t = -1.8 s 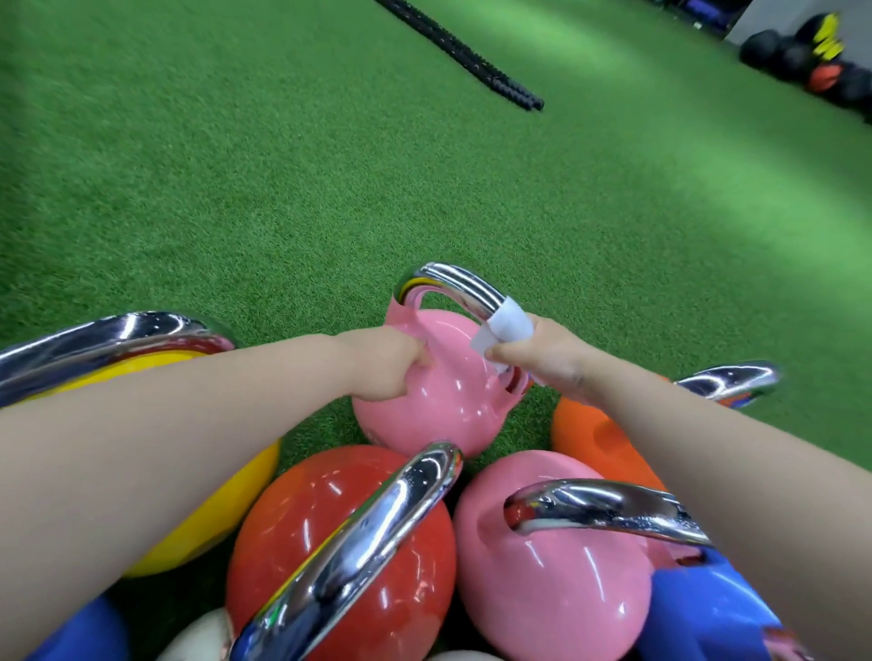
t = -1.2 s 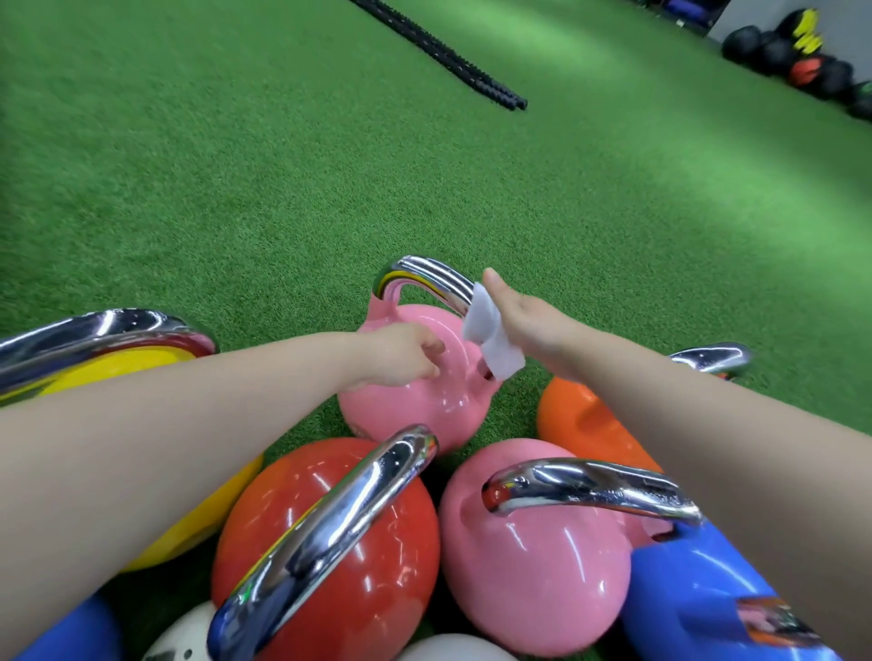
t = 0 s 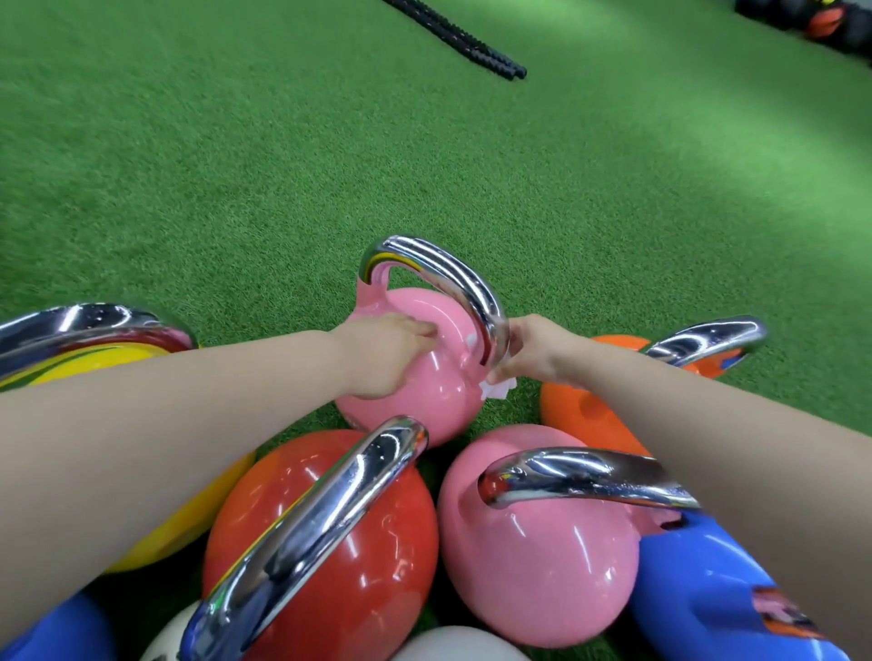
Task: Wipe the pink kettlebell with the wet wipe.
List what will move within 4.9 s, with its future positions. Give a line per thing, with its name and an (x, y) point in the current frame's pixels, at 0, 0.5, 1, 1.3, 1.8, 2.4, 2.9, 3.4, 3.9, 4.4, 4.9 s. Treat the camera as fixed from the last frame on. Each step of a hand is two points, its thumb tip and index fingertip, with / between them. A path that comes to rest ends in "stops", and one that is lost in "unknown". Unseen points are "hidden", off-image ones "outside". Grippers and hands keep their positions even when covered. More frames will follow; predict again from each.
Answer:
white wet wipe: (497, 386) (486, 398) (463, 394) (469, 374) (478, 367) (485, 365) (484, 367) (461, 376) (461, 391) (470, 376) (470, 371)
left hand: (408, 363)/(448, 329) (405, 363)/(441, 328) (396, 364)/(433, 347) (435, 375)/(468, 374) (452, 408)/(474, 372) (450, 391)/(477, 374) (451, 399)/(477, 371) (462, 358)/(452, 342) (458, 384)/(474, 371) (454, 370)/(485, 338) (429, 376)/(473, 358)
right hand: (487, 387)/(481, 364) (489, 389)/(480, 369) (478, 390)/(468, 384) (474, 390)/(449, 360) (488, 392)/(460, 372) (489, 386)/(469, 368) (474, 359)/(465, 350) (495, 392)/(461, 392) (490, 382)/(471, 369) (481, 379)/(480, 369) (488, 369)/(480, 359)

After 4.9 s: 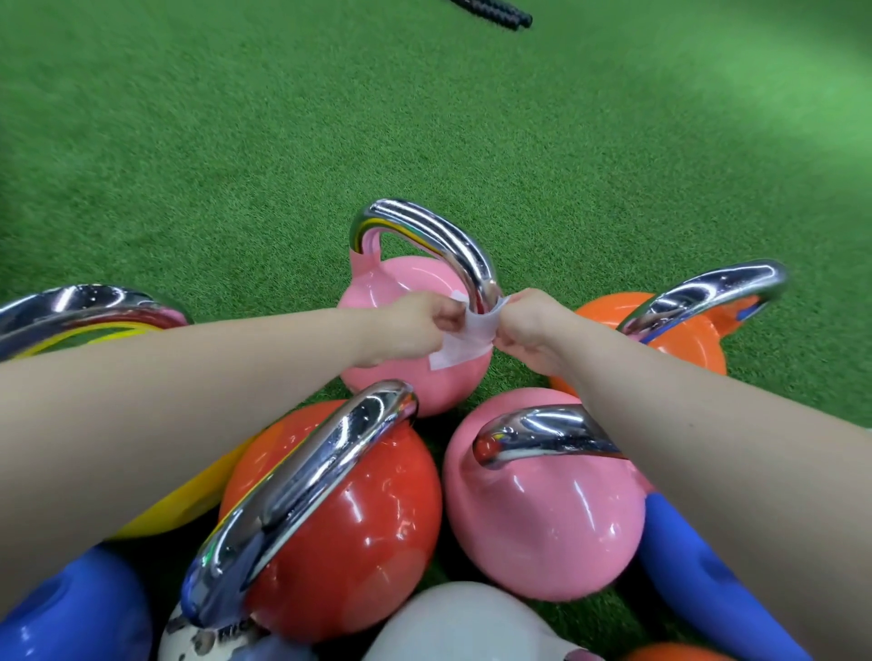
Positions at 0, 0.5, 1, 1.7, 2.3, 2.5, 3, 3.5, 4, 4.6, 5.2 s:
white wet wipe: (467, 337) (476, 334) (471, 344) (474, 350) (457, 332) (435, 314) (432, 342) (475, 308) (471, 320) (478, 299) (461, 259)
left hand: (427, 343)/(472, 324) (435, 315)/(463, 316) (436, 358)/(467, 334) (458, 408)/(473, 340) (420, 346)/(461, 306) (406, 331)/(422, 265) (427, 320)/(435, 291) (475, 288)/(462, 290) (464, 317)/(457, 317) (466, 320)/(475, 313) (460, 261)/(475, 273)
right hand: (485, 334)/(477, 324) (486, 343)/(480, 332) (497, 331)/(484, 309) (492, 353)/(474, 351) (498, 317)/(491, 288) (493, 325)/(481, 282) (494, 322)/(481, 282) (540, 280)/(535, 256) (506, 302)/(501, 289) (516, 300)/(496, 314) (481, 246)/(472, 247)

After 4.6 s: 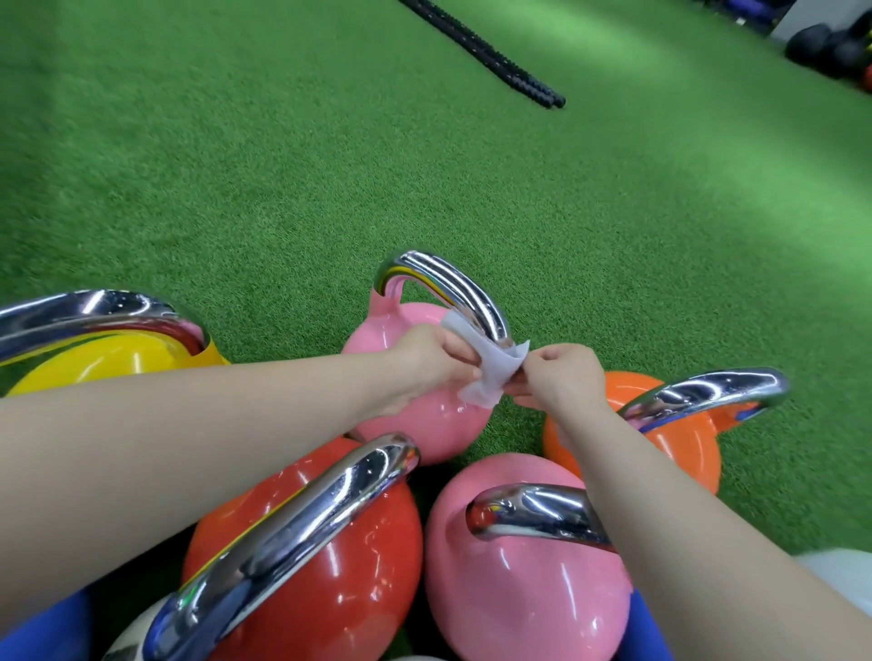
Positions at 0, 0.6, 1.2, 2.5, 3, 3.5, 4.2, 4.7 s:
white wet wipe: (489, 361) (480, 322) (466, 310) (464, 299) (379, 302) (383, 308) (411, 368) (447, 311)
left hand: (474, 380)/(484, 375) (479, 323)/(491, 336) (466, 304)/(472, 322) (444, 291)/(456, 265) (391, 303)/(385, 302) (393, 308)/(387, 304) (430, 388)/(430, 369) (475, 299)/(464, 316)
right hand: (525, 368)/(504, 379) (502, 314)/(492, 312) (474, 297)/(470, 291) (469, 357)/(503, 335) (474, 346)/(493, 331) (481, 343)/(498, 330) (496, 312)/(486, 317) (389, 364)/(402, 363)

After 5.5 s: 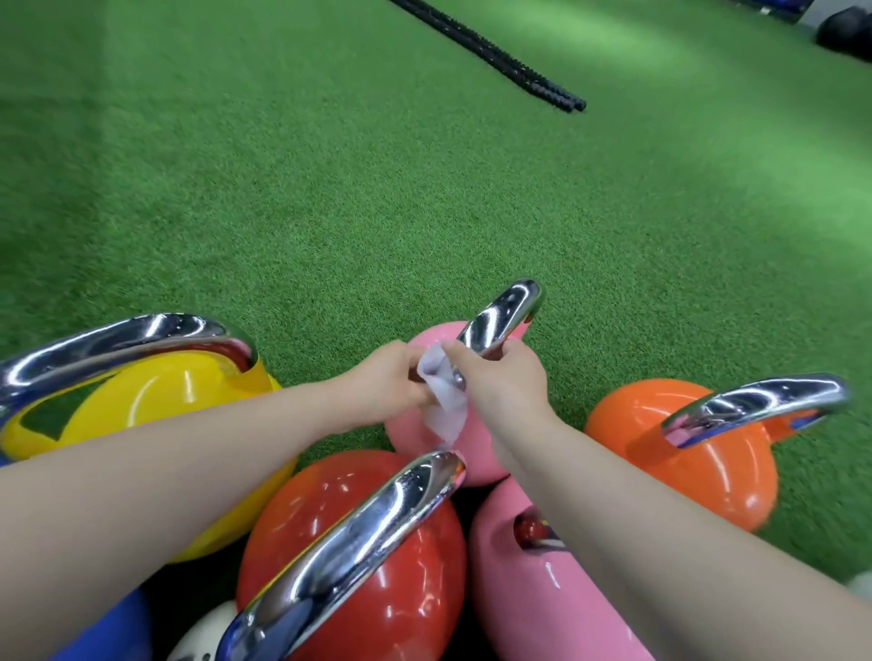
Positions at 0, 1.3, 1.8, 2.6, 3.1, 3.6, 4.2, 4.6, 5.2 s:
white wet wipe: (441, 390) (517, 305) (529, 307) (495, 281) (495, 290) (463, 321) (499, 291) (454, 315) (439, 350)
pink kettlebell with chrome handle: (461, 395) (474, 400) (480, 389) stops
left hand: (454, 396)/(447, 396) (516, 286)/(530, 290) (514, 293)/(529, 300) (536, 326)/(565, 302) (487, 309)/(520, 284) (464, 297)/(468, 256) (491, 313)/(524, 286) (455, 309)/(463, 287) (437, 335)/(422, 346)
right hand: (445, 334)/(459, 348) (513, 410)/(531, 400) (563, 355)/(574, 298) (563, 361)/(531, 338) (573, 354)/(557, 336) (574, 350)/(557, 327) (611, 336)/(591, 314) (582, 341)/(565, 325) (615, 380)/(604, 343)

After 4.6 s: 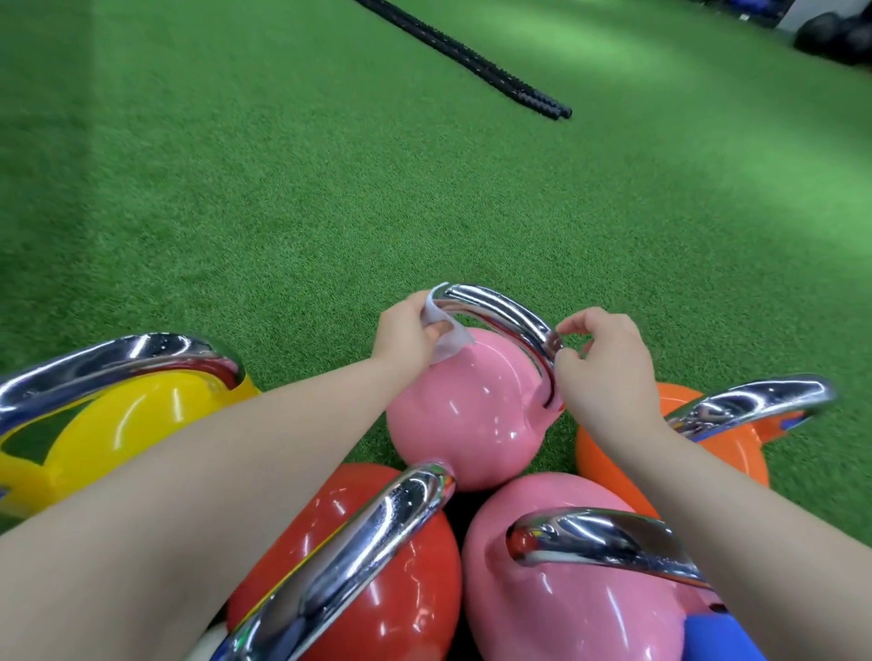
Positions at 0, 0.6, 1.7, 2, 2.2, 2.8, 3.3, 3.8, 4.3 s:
white wet wipe: (443, 324) (429, 360) (730, 638) (733, 617) (714, 592) (675, 565) (604, 549) (578, 522) (717, 545)
pink kettlebell with chrome handle: (467, 399) (472, 401) (489, 408) stops
left hand: (443, 318)/(451, 296) (426, 345)/(411, 357) (759, 585)/(759, 581) outside/(686, 549) (667, 651)/(645, 532) (643, 611)/(667, 561) (558, 589)/(592, 533) (535, 645)/(571, 582) (518, 653)/(560, 585)
right hand: (568, 349)/(551, 333) (602, 387)/(591, 350) (752, 609)/(774, 617) (770, 541)/(823, 582) (743, 510)/(794, 557) (694, 483)/(645, 458) (634, 557)/(625, 511) (636, 515)/(612, 483) (699, 554)/(690, 541)

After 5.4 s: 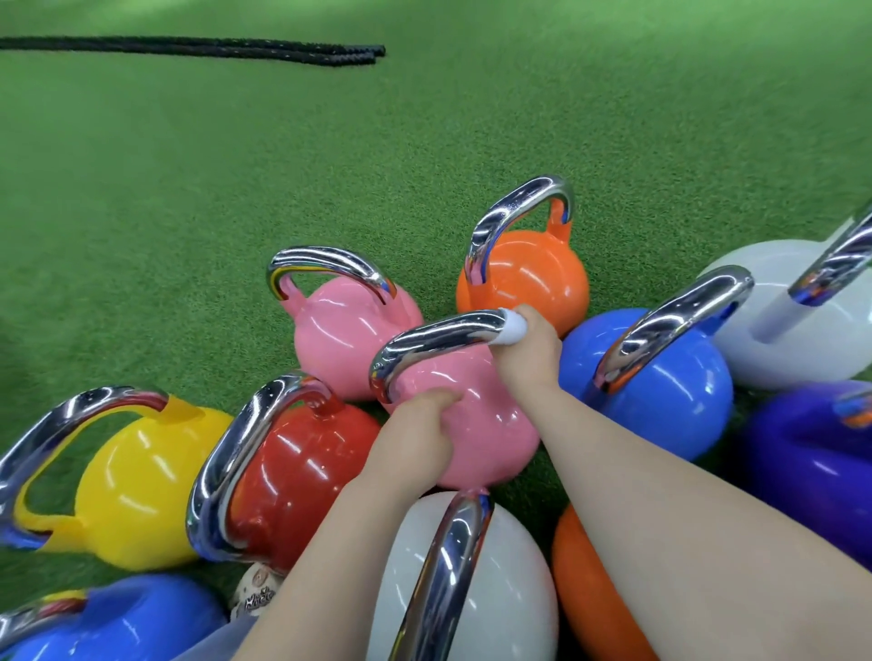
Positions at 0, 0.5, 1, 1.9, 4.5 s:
white wet wipe: (511, 326) (519, 323) (527, 321) (510, 332) (524, 341)

